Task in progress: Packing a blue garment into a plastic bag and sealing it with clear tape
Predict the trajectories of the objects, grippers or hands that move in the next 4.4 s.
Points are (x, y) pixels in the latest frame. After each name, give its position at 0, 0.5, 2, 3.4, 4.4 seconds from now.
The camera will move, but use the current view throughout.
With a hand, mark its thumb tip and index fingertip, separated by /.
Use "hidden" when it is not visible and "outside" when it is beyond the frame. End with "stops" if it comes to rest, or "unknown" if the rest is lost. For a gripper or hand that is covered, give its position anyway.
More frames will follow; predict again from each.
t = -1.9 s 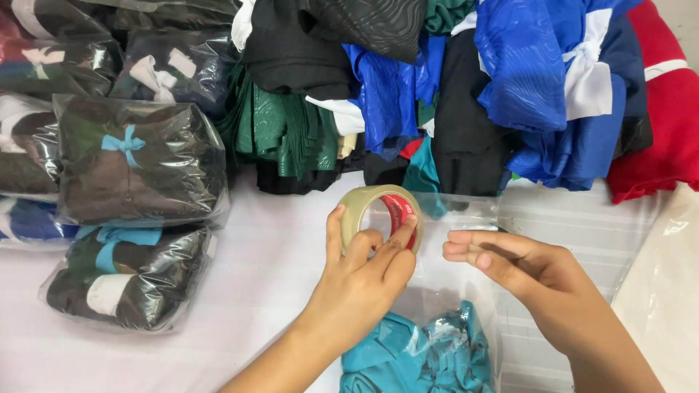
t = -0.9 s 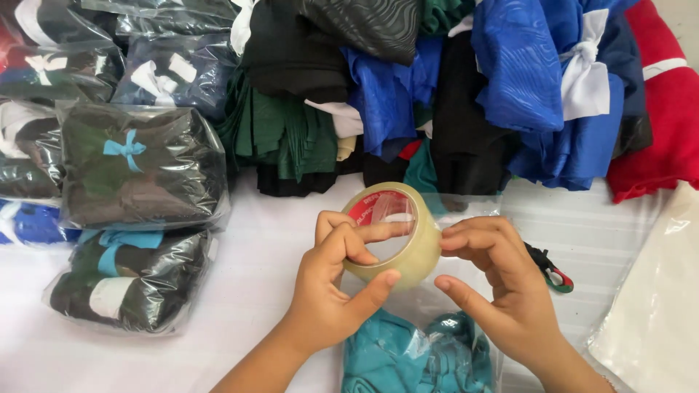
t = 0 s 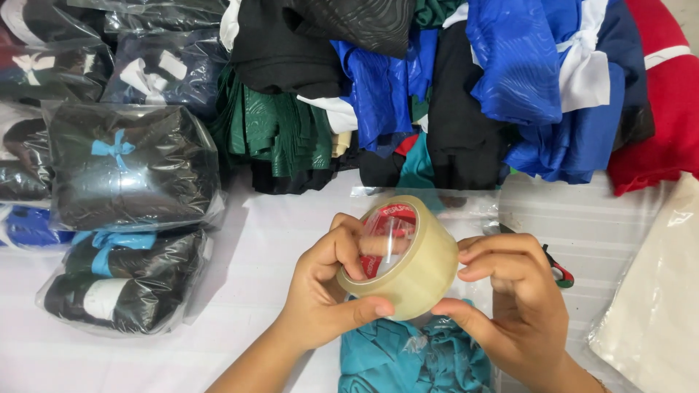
roll of clear tape with red core: (400, 258) (404, 259) (399, 238) stops
left hand: (388, 307)/(354, 282) (378, 280)/(354, 267) (379, 252)/(378, 257) stops
right hand: (437, 308)/(466, 273) (444, 302)/(471, 266) (444, 257)/(435, 254) (440, 253)/(435, 259) (438, 262)/(440, 260)

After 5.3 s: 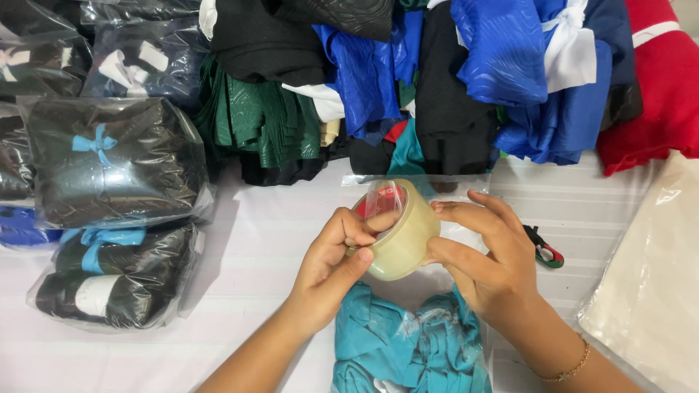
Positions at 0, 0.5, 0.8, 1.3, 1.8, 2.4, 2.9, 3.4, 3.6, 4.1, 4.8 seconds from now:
right hand: (443, 232)/(430, 247) (431, 242)/(430, 250) (426, 246)/(432, 243) (435, 238)/(427, 249) (427, 242)/(429, 248) (427, 241)/(425, 249) (425, 247)/(429, 237) (434, 237)/(428, 249) (434, 244)/(432, 242) (424, 252)/(427, 245) (425, 252)/(429, 251)

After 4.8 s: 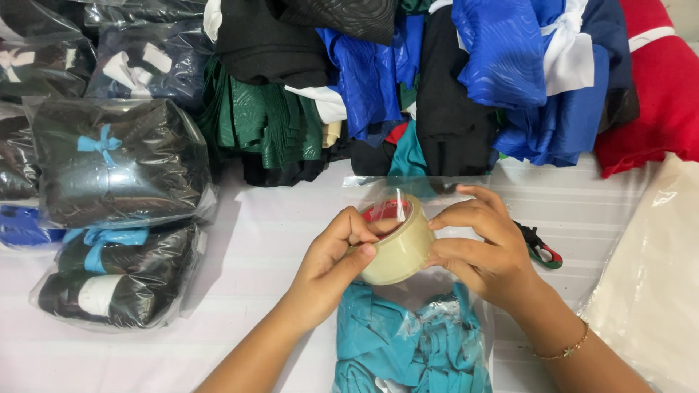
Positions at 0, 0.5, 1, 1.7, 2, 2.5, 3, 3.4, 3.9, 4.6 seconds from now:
right hand: (424, 253)/(429, 252) (434, 240)/(427, 251) (436, 242)/(428, 250) (428, 247)/(429, 258) (435, 244)/(433, 257) (431, 259)/(456, 256) (436, 249)/(432, 257) (435, 245)/(431, 256) (434, 242)/(430, 252) (427, 252)/(435, 235)

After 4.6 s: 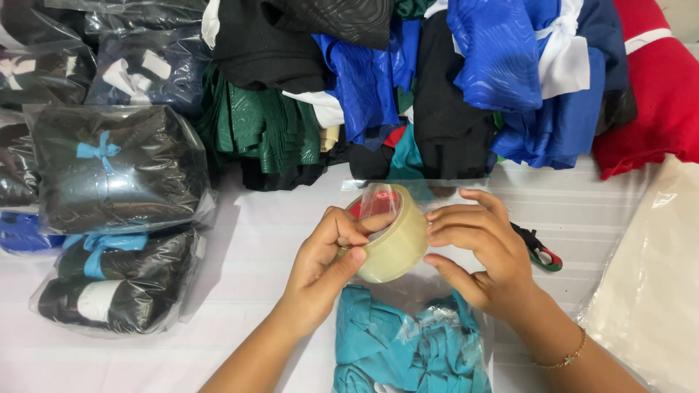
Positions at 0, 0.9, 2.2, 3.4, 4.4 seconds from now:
roll of clear tape with red core: (388, 231) (378, 243) (378, 246) (371, 222) (373, 215)
left hand: (360, 246)/(362, 249) (376, 245)/(374, 253) (372, 240)/(369, 249) (377, 237)/(368, 230) (386, 244)/(384, 220)
right hand: (424, 255)/(432, 238) (422, 246)/(425, 252) (425, 255)/(426, 261) (420, 247)/(420, 247) (428, 248)/(446, 259)

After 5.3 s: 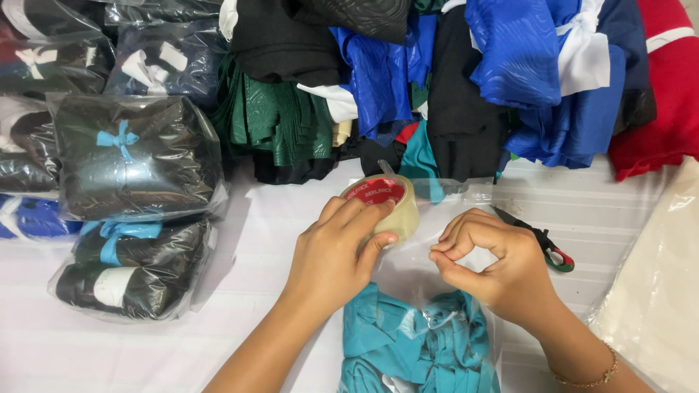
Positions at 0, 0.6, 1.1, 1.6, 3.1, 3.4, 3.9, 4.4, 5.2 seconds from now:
roll of clear tape with red core: (380, 210) (376, 209) (371, 213) (357, 212) (357, 217) (358, 221) stops
black thread snips with red and green handle: (537, 240) (537, 240) (537, 240) (537, 240) (546, 196) (469, 215) (429, 238) (421, 239) (419, 238)
left hand: (393, 233)/(392, 207) (391, 232)/(393, 208) (393, 237)/(381, 208) (370, 248)/(420, 242) (372, 236)/(403, 211) (371, 234)/(399, 203) (347, 243)/(408, 203) (353, 244)/(406, 201) (355, 248)/(408, 204)
right hand: (432, 260)/(455, 270) (428, 270)/(455, 283) (439, 244)/(452, 251) (437, 245)/(450, 243) (538, 211)/(551, 193) (470, 228)/(459, 198) (427, 256)/(417, 222) (408, 251)/(402, 225) (406, 249)/(397, 221)

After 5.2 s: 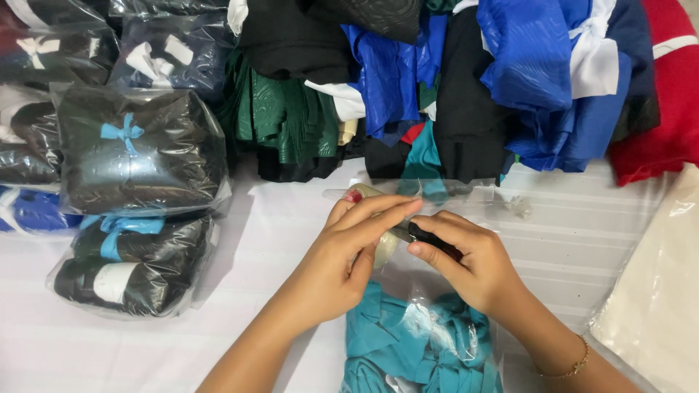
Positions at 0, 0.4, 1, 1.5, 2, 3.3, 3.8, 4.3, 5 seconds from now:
roll of clear tape with red core: (369, 224) (369, 224) (372, 229) (378, 232) (380, 232) (376, 222) (379, 228) stops
black thread snips with red and green handle: (428, 238) (427, 237) (423, 231) (507, 202) (534, 240) hidden (553, 262) stops
short strip of clear tape: hidden hidden hidden (409, 170) (403, 165) (463, 204) (446, 218) hidden hidden
left hand: (363, 247)/(419, 204) (363, 246)/(419, 202) (373, 239)/(423, 204) (383, 239)/(402, 184) (382, 246)/(399, 184) (399, 261)/(418, 242) (388, 233)/(358, 246) (343, 220)/(362, 185) (371, 240)/(367, 223)
right hand: (414, 249)/(404, 221) (412, 246)/(405, 222) (414, 243)/(407, 216) (497, 213)/(496, 200) (520, 255)/(535, 237) (479, 227)/(472, 216) (466, 238)/(439, 229) (438, 265)/(407, 229) (419, 294)/(395, 238)

